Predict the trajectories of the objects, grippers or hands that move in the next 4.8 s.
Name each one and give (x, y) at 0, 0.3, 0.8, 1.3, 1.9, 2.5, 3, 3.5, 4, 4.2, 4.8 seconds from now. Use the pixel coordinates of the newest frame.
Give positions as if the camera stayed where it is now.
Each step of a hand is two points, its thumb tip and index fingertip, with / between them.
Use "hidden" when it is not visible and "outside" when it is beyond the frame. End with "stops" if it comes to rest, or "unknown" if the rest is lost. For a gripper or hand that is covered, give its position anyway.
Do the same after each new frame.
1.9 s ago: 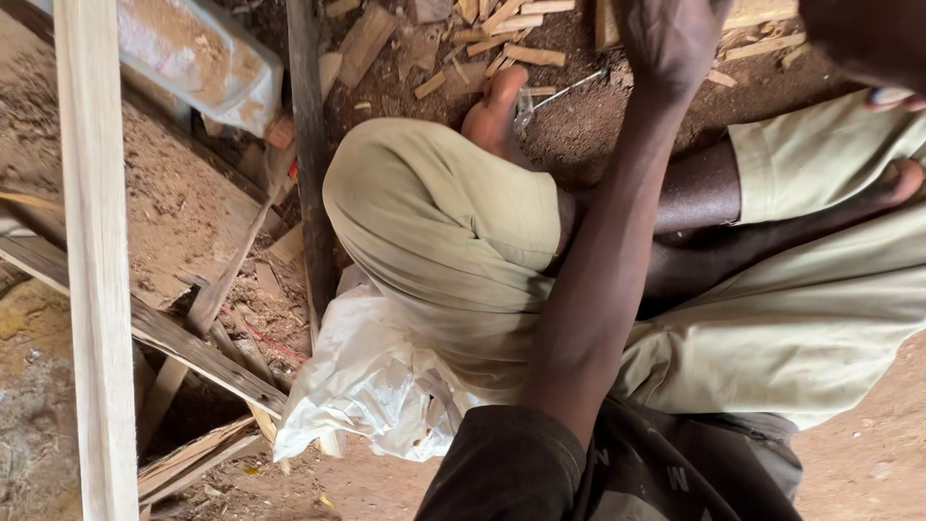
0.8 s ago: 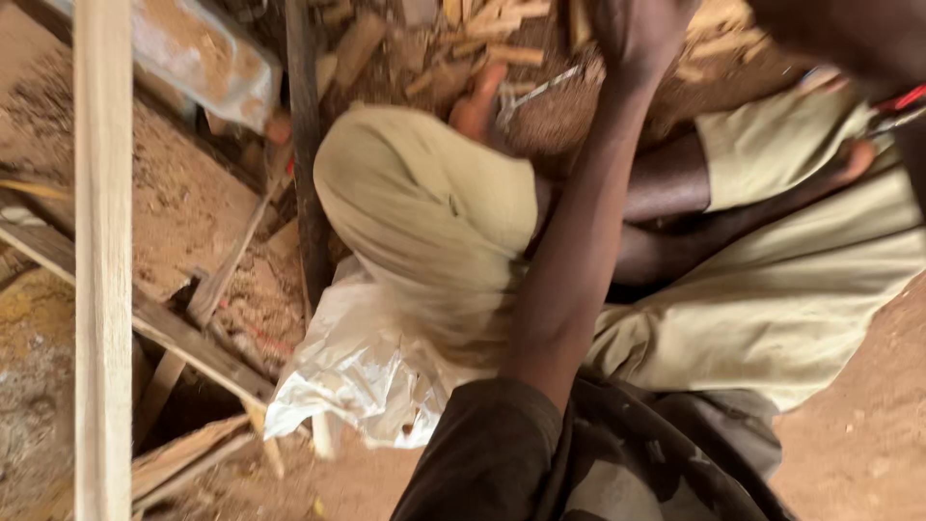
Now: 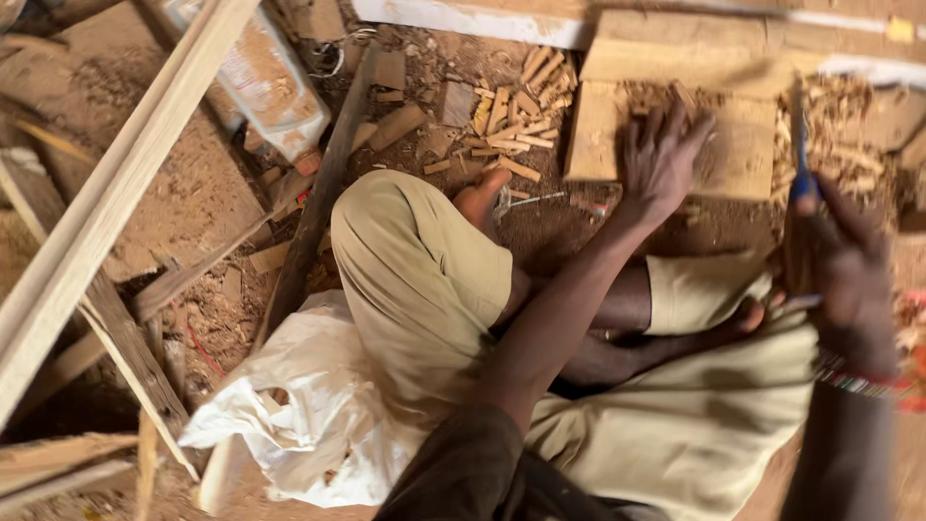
wide blue chisel with wooden handle: (803, 185) (799, 193) (786, 197) (719, 181) (707, 168) (705, 178) (705, 168) (700, 136) (694, 151) (693, 157) (698, 142)
small thin wooden stick: hidden (672, 110) (675, 99) (674, 94) (667, 95) (668, 102) (661, 116) (653, 114) (657, 116) stops
left hand: (710, 136)/(712, 109) (668, 125)/(685, 123) (665, 121)/(668, 106) (663, 124)/(666, 106) (671, 131)/(664, 123) (670, 135)/(663, 126) (662, 126)/(656, 123) (658, 132)/(651, 129) stops
right hand: (803, 197)/(799, 170) (792, 212)/(792, 178) (774, 213)/(790, 179) (710, 207)/(731, 172) (707, 190)/(705, 170) (705, 196)/(703, 185) (697, 177)/(700, 158) (698, 155)/(702, 150) (688, 166)/(690, 169) (690, 169)/(689, 169) (689, 160)/(698, 153)

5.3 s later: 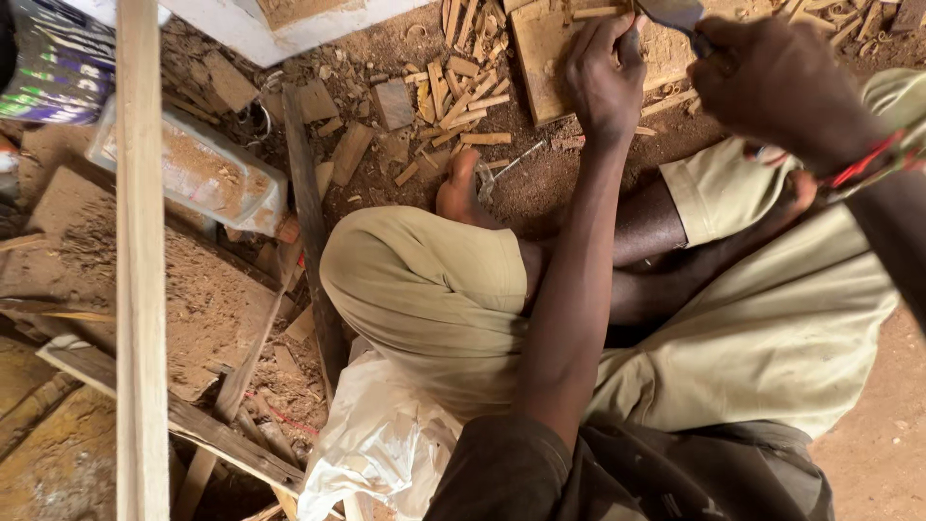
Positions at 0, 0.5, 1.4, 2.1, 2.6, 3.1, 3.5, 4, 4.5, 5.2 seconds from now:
wide blue chisel with wooden handle: (700, 43) (699, 40) (653, 22) (789, 34) (874, 11) (805, 26) (805, 26) (805, 26) (757, 26) (715, 17)
small thin wooden stick: (635, 10) hidden hidden outside (693, 51) (631, 17) (693, 17) outside outside outside
left hand: (629, 27)/(631, 22) (635, 29)/(633, 29) (643, 10)/(624, 11) outside (666, 52)/(680, 34) (580, 29)/(589, 3) (683, 50)/(678, 32) outside/(635, 2) outside outside
right hand: (699, 66)/(694, 47) (683, 59)/(687, 37) (685, 64)/(689, 30) (757, 65)/(775, 25) (738, 68)/(736, 32) (727, 96)/(733, 46) outside (702, 55)/outside (701, 100)/(747, 31) (670, 63)/(685, 17)

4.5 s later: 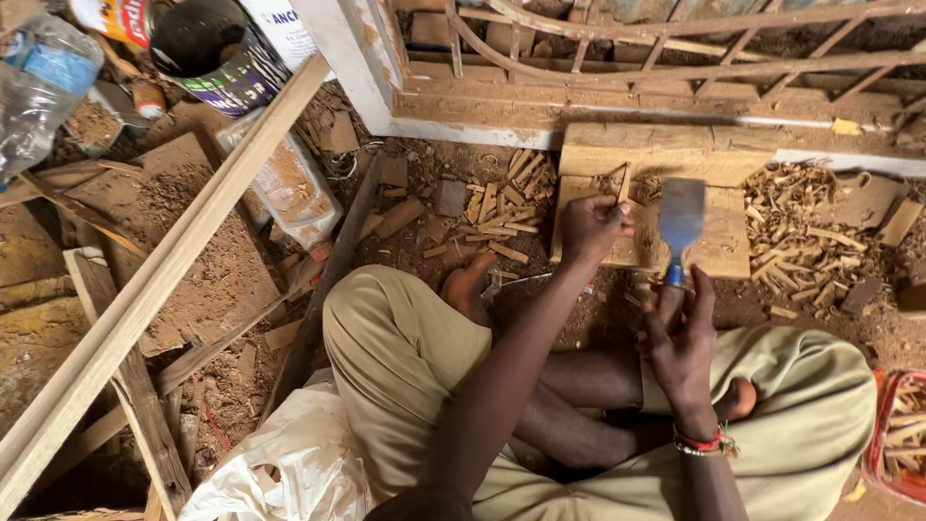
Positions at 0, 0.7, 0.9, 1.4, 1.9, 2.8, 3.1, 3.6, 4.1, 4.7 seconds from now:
wide blue chisel with wooden handle: (673, 275) (641, 258) (641, 255) (654, 259) (642, 265) (651, 252) (640, 247) (648, 258) (644, 268) (640, 263)
small thin wooden stick: (624, 188) (608, 203) (606, 202) (608, 202) (620, 201) (625, 187) (620, 195) (619, 200) (622, 203) (625, 209)
right hand: (649, 311)/(691, 275) (629, 274)/(647, 248) (626, 271)/(647, 248) (635, 268)/(652, 244) (635, 269)/(657, 241) (640, 269)/(661, 243) (632, 263)/(653, 237) (630, 257)/(644, 230) (644, 273)/(659, 248) (645, 277)/(659, 250)

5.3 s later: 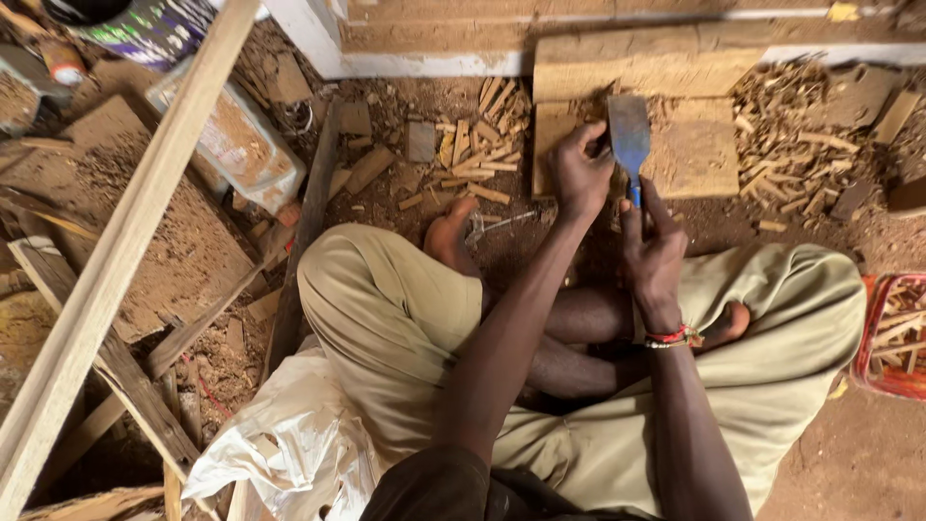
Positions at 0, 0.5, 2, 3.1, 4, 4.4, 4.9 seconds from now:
wide blue chisel with wooden handle: (635, 192) (654, 192) (652, 196) (671, 206) (643, 190) (644, 190) (676, 203)
small thin wooden stick: (605, 133) (627, 110) (620, 129) (635, 107) (616, 113) (618, 115) (632, 110)
left hand: (618, 145)/(607, 129) (625, 135)/(613, 126) (617, 137)/(617, 131) (634, 134)/(634, 124) (622, 124)/(622, 120) stops
right hand: (627, 208)/(644, 181) (643, 206)/(655, 176) (642, 206)/(649, 180) (662, 220)/(664, 197) (639, 205)/(662, 173) (637, 201)/(658, 174) (666, 220)/(675, 184)

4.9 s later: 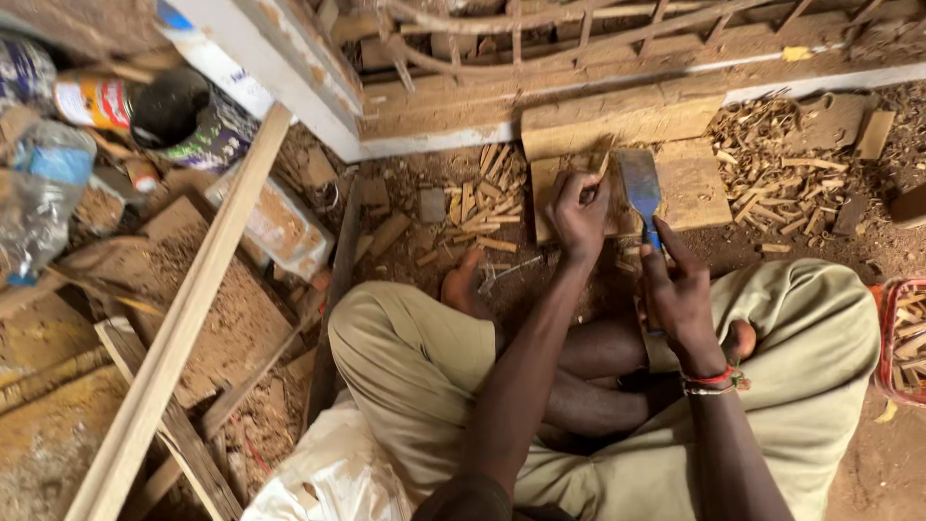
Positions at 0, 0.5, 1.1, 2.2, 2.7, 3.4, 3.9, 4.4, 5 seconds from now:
wide blue chisel with wooden handle: (651, 236) (634, 230) (628, 238) (633, 226) (618, 229) (734, 222) (706, 233) (708, 238) (695, 234)
small thin wooden stick: (603, 164) (602, 168) (599, 166) (599, 162) (598, 159) (608, 143) (583, 154) (617, 172) (613, 170)
left hand: (601, 176)/(597, 177) (598, 179)/(596, 175) (602, 176)/(594, 179) (605, 166)/(596, 170) (604, 173)/(595, 173) (613, 162)/(599, 139) (590, 169)/(578, 158) (621, 169)/(614, 167) (618, 192)/(609, 182)
right hand: (644, 252)/(649, 220) (627, 247)/(639, 215) (619, 247)/(630, 218) (626, 231)/(632, 203) (613, 232)/(626, 204) (726, 231)/(743, 191) (693, 253)/(709, 205) (696, 252)/(714, 207) (681, 248)/(698, 209)

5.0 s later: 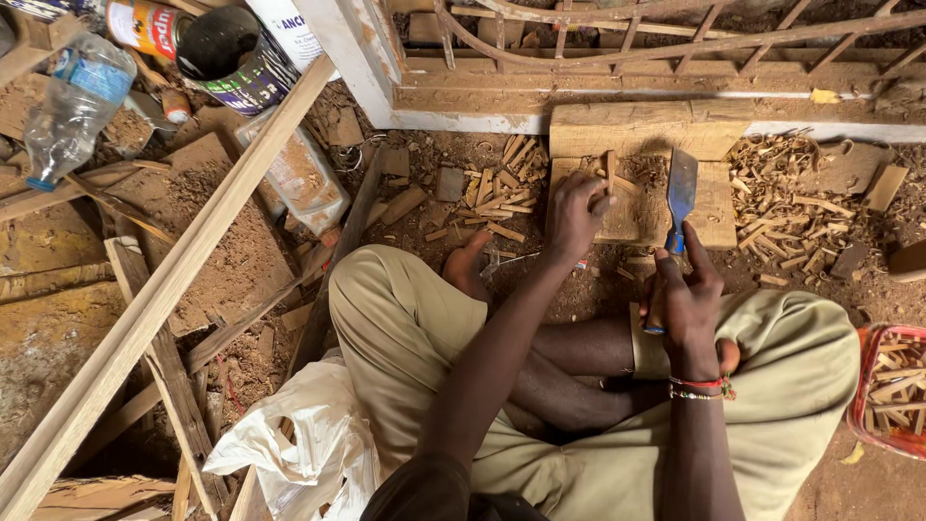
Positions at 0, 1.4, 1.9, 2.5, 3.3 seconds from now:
wide blue chisel with wooden handle: (674, 242) (658, 244) (639, 250) stops
right hand: (658, 252)/(681, 219) (645, 258)/(669, 218) (629, 261)/(646, 233) stops

